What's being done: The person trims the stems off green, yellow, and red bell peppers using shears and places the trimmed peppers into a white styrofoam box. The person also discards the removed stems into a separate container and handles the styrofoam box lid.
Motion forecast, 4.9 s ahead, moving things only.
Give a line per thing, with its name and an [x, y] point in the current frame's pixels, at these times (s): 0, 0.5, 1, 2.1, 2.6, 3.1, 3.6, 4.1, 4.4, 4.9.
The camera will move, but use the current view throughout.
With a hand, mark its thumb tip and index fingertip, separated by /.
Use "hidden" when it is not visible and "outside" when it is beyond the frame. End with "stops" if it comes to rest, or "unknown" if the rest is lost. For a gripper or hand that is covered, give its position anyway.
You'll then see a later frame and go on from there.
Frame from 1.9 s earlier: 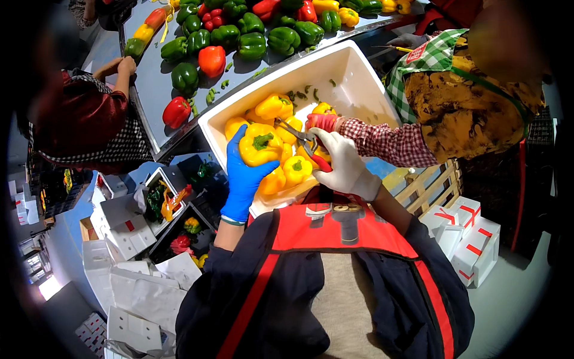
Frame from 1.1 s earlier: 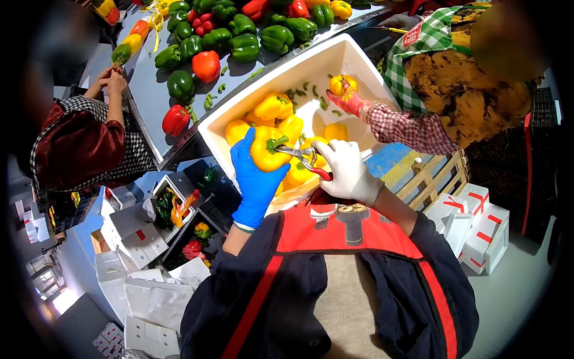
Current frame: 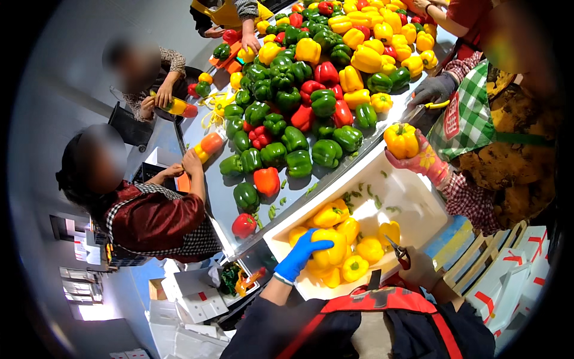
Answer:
red-handled shears: [400, 253] [401, 257] [399, 258] [399, 258] [377, 265] [362, 263] [363, 264] [371, 265] [377, 267] [383, 278]
yellow bell pepper: [327, 247] [305, 167] [280, 49] [272, 46] stops
yellow bell pepper: [317, 267] [317, 267] [317, 267] [328, 254] [308, 252] [322, 261] [330, 265] [327, 269] [313, 257] [307, 192]
left hand: [333, 245]/[325, 229] [297, 160]/[298, 152] [272, 49]/[281, 47] [338, 256]/[328, 237] [289, 245]/[306, 228] [304, 250]/[324, 243] [312, 254]/[331, 245] [315, 262]/[325, 253] [327, 258]/[305, 237] [291, 185]/[305, 177]
right hand: [401, 271]/[405, 254] [402, 271]/[404, 256] [399, 276]/[404, 255] [400, 270]/[403, 254] [380, 285]/[380, 259] [374, 280]/[373, 254] [371, 280]/[372, 256] [376, 280]/[379, 268] [385, 282]/[388, 269] [396, 286]/[398, 270]

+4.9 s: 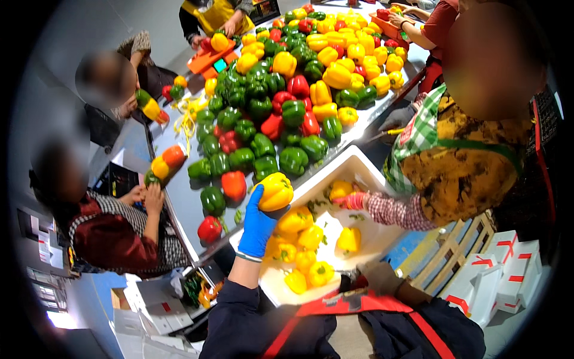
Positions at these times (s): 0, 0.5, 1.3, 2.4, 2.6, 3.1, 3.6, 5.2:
red-handled shears: [350, 280] [347, 278] [356, 270] [351, 268] [357, 264] [330, 264] [318, 263] [333, 281]
yellow bell pepper: [274, 192] [258, 65] hidden [246, 65] stops
yellow bell pepper: [296, 282] [296, 282] hidden [298, 260] [300, 258] [276, 255] [287, 257] [266, 261]
left hand: [258, 187]/[270, 181] [249, 71]/[259, 71] [308, 281]/[296, 269] [273, 262]/[291, 242] [278, 259]/[301, 245] [293, 268]/[254, 230] [297, 267]/[271, 239] [244, 253]/[272, 245]
right hand: [364, 286]/[364, 272] [359, 279]/[355, 270] [365, 279]/[360, 262] [350, 286]/[342, 269] [354, 286]/[345, 273] [338, 282]/[339, 260] [331, 281]/[332, 258] [339, 284]/[344, 274]

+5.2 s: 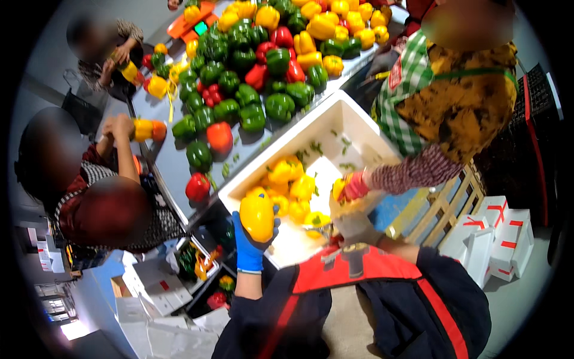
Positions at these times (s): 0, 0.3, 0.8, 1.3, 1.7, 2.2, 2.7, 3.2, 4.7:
red-handled shears: [328, 233] [342, 227] [341, 233] [343, 228] [345, 223] [348, 219] [329, 212] [325, 211] [351, 221]
yellow bell pepper: [257, 216] [252, 131] [233, 17] stops
yellow bell pepper: [255, 201] [255, 201] [255, 201] [268, 204] [276, 206] [268, 200] [278, 200] [289, 208] [244, 64]
left hand: [233, 210]/[262, 198] [242, 124]/[254, 121] [226, 26]/[225, 22] [278, 204]/[271, 188] [277, 213]/[267, 186] [239, 190]/[266, 181] [291, 215]/[266, 189] [304, 221]/[277, 194] [227, 59]/[245, 58]
right hand: [335, 236]/[339, 225] [344, 240]/[352, 224] [351, 232]/[351, 227] [351, 231]/[350, 222] [350, 232]/[350, 216] [352, 231]/[350, 213] [342, 225]/[338, 207] [338, 223]/[334, 205] [358, 231]/[360, 218]

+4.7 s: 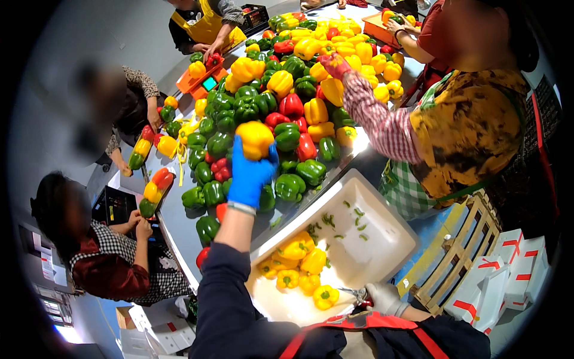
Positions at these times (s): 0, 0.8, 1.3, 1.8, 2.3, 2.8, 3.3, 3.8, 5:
red-handled shears: [361, 295] [362, 299] [367, 295] [366, 293] [359, 296] [356, 296] [344, 296] [328, 303] [348, 310]
yellow bell pepper: [309, 284] [311, 285] [312, 276] [304, 283] [309, 281] [307, 281] [313, 297] [311, 314] [306, 306]
left hand: [236, 135]/[257, 131] [312, 299]/[307, 282] [326, 278]/[302, 270] [312, 283]/[294, 275] [318, 283]/[299, 273] [316, 288]/[299, 274] [311, 311]/[299, 283] [299, 312]/[296, 295] [280, 295]/[306, 290]
right hand: [367, 304]/[370, 293] [374, 305]/[367, 288] [378, 302]/[372, 286] [375, 302]/[371, 286] [364, 305]/[360, 289] [360, 306]/[359, 291] [338, 315]/[338, 291] [330, 323]/[327, 298] [357, 322]/[349, 301]

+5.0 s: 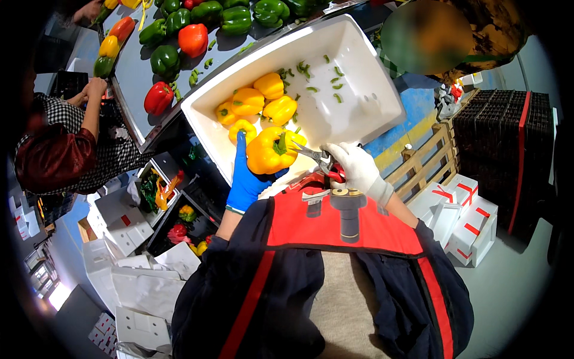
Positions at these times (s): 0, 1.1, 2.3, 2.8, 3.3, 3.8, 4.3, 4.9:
red-handled shears: [323, 161] [317, 158] [328, 167] [327, 162] [324, 160] [328, 156] [310, 168] [264, 172]
red bell pepper: hidden [334, 87] [334, 87] [334, 87] [351, 13] [191, 83] [172, 148] [191, 218]
left hand: [240, 135]/[272, 131] [248, 136]/[277, 132] outside [297, 88]/[288, 72] [348, 41]/[329, 2] [170, 103]/[208, 70] [163, 163]/[167, 122] [184, 219]/[203, 181]
right hand: [332, 180]/[326, 146] [324, 177]/[321, 155] [326, 186]/[322, 161] [332, 178]/[324, 161] [325, 175]/[319, 159] [330, 173]/[326, 150] [316, 187]/[312, 161] [273, 200]/[249, 172]

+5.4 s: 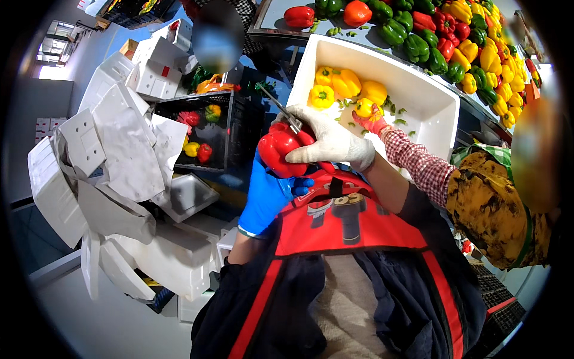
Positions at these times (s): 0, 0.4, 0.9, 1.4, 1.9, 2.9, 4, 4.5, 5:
red-handled shears: [293, 124] [329, 101] [336, 124] [331, 134] [331, 110] [335, 114] [354, 150] [350, 141] [327, 117]
red bell pepper: [284, 150] [304, 130] [302, 123] [299, 134] [297, 131] [299, 123] [324, 142] [318, 143] [286, 127]
left hand: [256, 146]/[297, 144] [276, 156]/[287, 159] [319, 151]/[285, 99] [312, 143]/[290, 98] [302, 139]/[305, 102] [327, 141]/[280, 81] [321, 157]/[313, 106] [332, 161]/[320, 113] [277, 110]/[278, 103]
right hand: [289, 160]/[280, 122] [325, 109]/[313, 108] [327, 104]/[304, 106] [316, 109]/[296, 112] [327, 113]/[313, 110] [336, 120]/[320, 118] [313, 152]/[302, 134] [336, 122]/[317, 120] [321, 128]/[309, 117]

